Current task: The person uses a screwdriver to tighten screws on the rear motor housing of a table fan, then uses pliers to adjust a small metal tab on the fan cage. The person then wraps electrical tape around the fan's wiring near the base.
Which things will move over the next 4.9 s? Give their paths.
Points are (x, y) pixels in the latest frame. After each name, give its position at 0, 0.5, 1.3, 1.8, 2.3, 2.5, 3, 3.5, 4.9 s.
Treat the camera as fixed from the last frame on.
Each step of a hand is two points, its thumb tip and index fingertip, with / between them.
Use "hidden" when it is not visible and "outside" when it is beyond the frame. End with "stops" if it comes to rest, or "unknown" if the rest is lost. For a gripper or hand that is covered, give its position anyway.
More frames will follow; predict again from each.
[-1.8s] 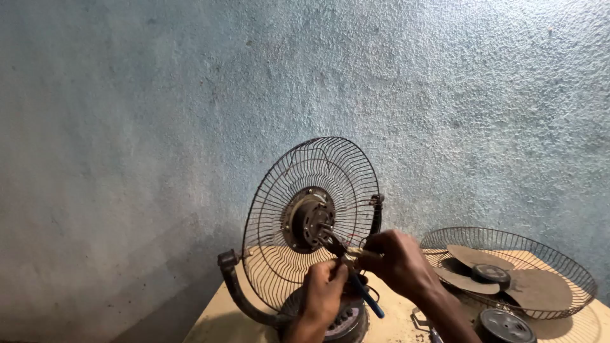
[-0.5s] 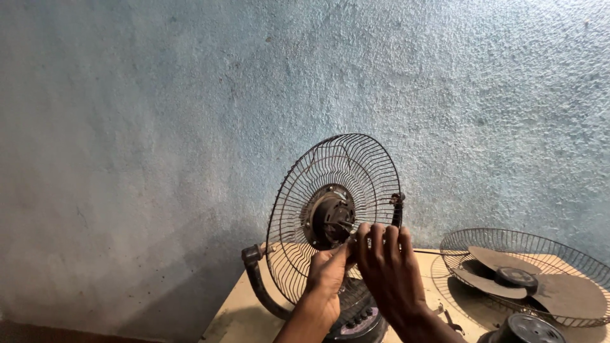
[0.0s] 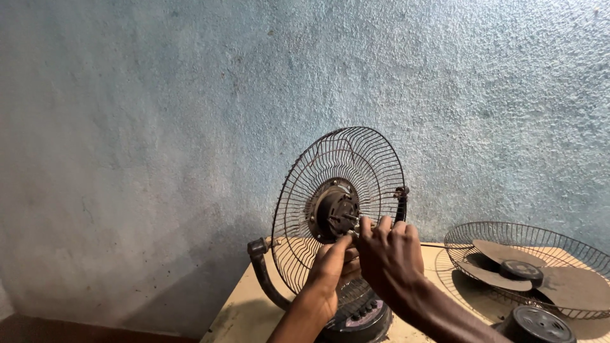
left hand: (348, 234)/(362, 252) (351, 225)/(368, 230) (362, 226)/(383, 216) (346, 218)/(371, 221) (349, 220)/(367, 221) (356, 219)/(371, 223) (349, 223)/(374, 220) (347, 224)/(362, 216) (351, 228)/(365, 228)
right hand: (366, 248)/(374, 223) (361, 251)/(354, 260) (398, 275)/(379, 225) (382, 256)/(380, 212) (375, 239)/(386, 231) (376, 246)/(383, 227) (366, 243)/(378, 229) (364, 245)/(379, 247) (369, 241)/(380, 231)

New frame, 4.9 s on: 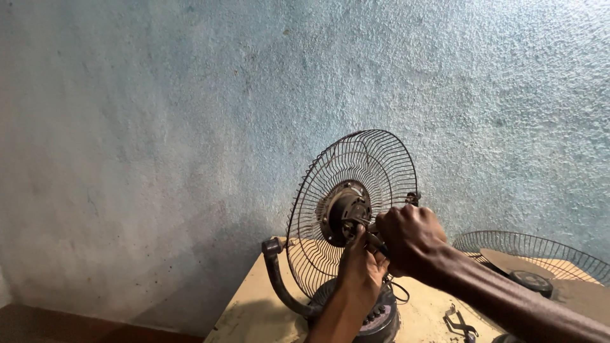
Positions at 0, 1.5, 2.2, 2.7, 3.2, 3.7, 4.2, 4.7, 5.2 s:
blue-handled pliers: (373, 234) (374, 231) (378, 239) (376, 241) (376, 241) (380, 238) (383, 236) (381, 248) (384, 253)
left hand: (359, 231)/(374, 231) (366, 234)/(380, 234) (368, 238)/(385, 237) (362, 229)/(395, 230) (360, 223)/(397, 228) (376, 218)/(395, 232) (389, 217)/(392, 231) (380, 216)/(393, 239) (372, 212)/(391, 225)
right hand: (378, 245)/(390, 235) (382, 244)/(384, 265) (395, 275)/(405, 228) (399, 277)/(401, 226) (390, 268)/(391, 250) (401, 248)/(400, 252) (407, 245)/(402, 245) (386, 213)/(385, 254) (392, 227)/(381, 229)

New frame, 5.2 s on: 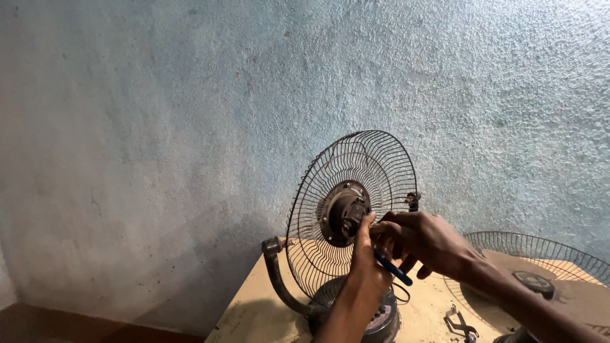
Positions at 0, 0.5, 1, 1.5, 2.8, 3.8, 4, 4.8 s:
blue-handled pliers: (381, 252) (377, 239) (377, 237) (373, 238) (376, 230) (384, 232) (383, 238) (378, 238)
left hand: (370, 212)/(389, 225) (372, 218)/(378, 224) (373, 217)/(377, 224) (371, 220)/(379, 229) (378, 219)/(406, 219) (387, 221)/(392, 226) (384, 230)/(395, 230) (367, 217)/(384, 229)
right hand: (389, 226)/(378, 228) (393, 260)/(401, 226) (395, 239)/(407, 225) (387, 252)/(400, 235) (400, 255)/(402, 219) (399, 252)/(394, 210) (390, 262)/(398, 243) (395, 234)/(406, 258)

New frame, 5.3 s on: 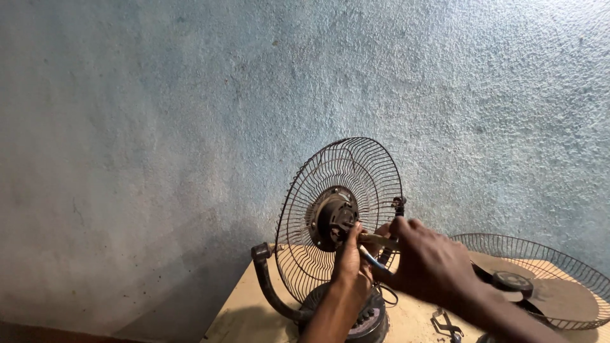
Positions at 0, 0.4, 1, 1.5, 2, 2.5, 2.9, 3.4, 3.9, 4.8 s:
blue-handled pliers: (368, 247) (369, 244) (366, 249) (368, 245) (368, 240) (365, 246) (360, 235) (359, 243) (362, 238) (458, 301)
left hand: (356, 223)/(365, 231) (354, 229)/(374, 235) (357, 225)/(368, 232) (355, 222)/(372, 241) (354, 225)/(367, 226) (347, 228)/(364, 227) (351, 228)/(377, 227) (355, 225)/(381, 232) (350, 224)/(368, 225) (441, 283)/(456, 297)
right hand: (377, 272)/(398, 237) (401, 259)/(394, 230) (372, 269)/(383, 227) (386, 255)/(386, 265) (396, 243)/(388, 259) (369, 258)/(386, 252) (380, 259)/(385, 231) (360, 254)/(381, 243) (372, 261)/(374, 266) (443, 334)/(442, 299)

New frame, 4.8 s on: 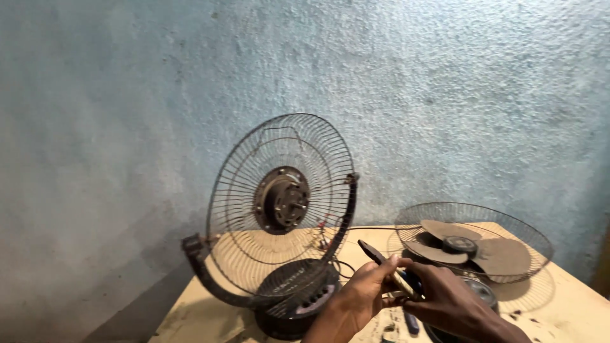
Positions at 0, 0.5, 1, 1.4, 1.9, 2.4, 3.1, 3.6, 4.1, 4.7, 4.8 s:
blue-handled pliers: (394, 272) (460, 275) (475, 281) (474, 282) (474, 282) (474, 282) (474, 282) (474, 282) (474, 282) hidden hidden
left hand: (395, 256)/(409, 268) (424, 267)/(435, 279) (451, 283)/(454, 291) (386, 268)/(383, 260) (281, 239)/(280, 226) (274, 229)/(279, 213) (277, 221)/(281, 210) (282, 221)/(279, 213) (255, 138)/(241, 124) (256, 128)/(274, 170) (256, 130)/(270, 172)
right hand: (397, 304)/(398, 271) (458, 304)/(466, 281) (475, 312)/(488, 285) (405, 278)/(408, 262) (308, 237)/(310, 228) (303, 232)/(305, 241) (301, 232)/(303, 238) (315, 237)/(312, 235) (305, 191)/(307, 183) (288, 185)/(289, 180) (287, 184)/(288, 180)

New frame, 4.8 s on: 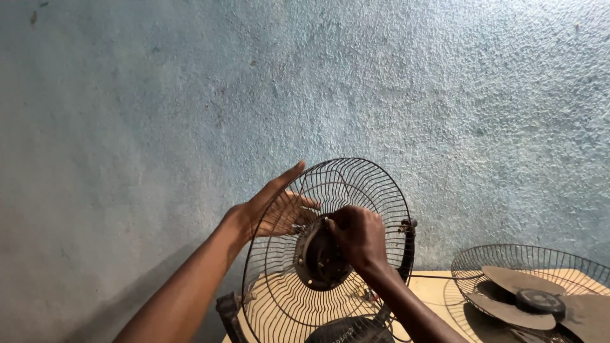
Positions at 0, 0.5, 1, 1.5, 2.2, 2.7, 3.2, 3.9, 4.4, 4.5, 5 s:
left hand: (300, 170)/(312, 211) (296, 170)/(310, 209) (297, 170)/(311, 203) (298, 170)/(317, 204) (295, 170)/(312, 204) (296, 168)/(313, 207) (294, 168)/(313, 205) (296, 175)/(292, 169) stops

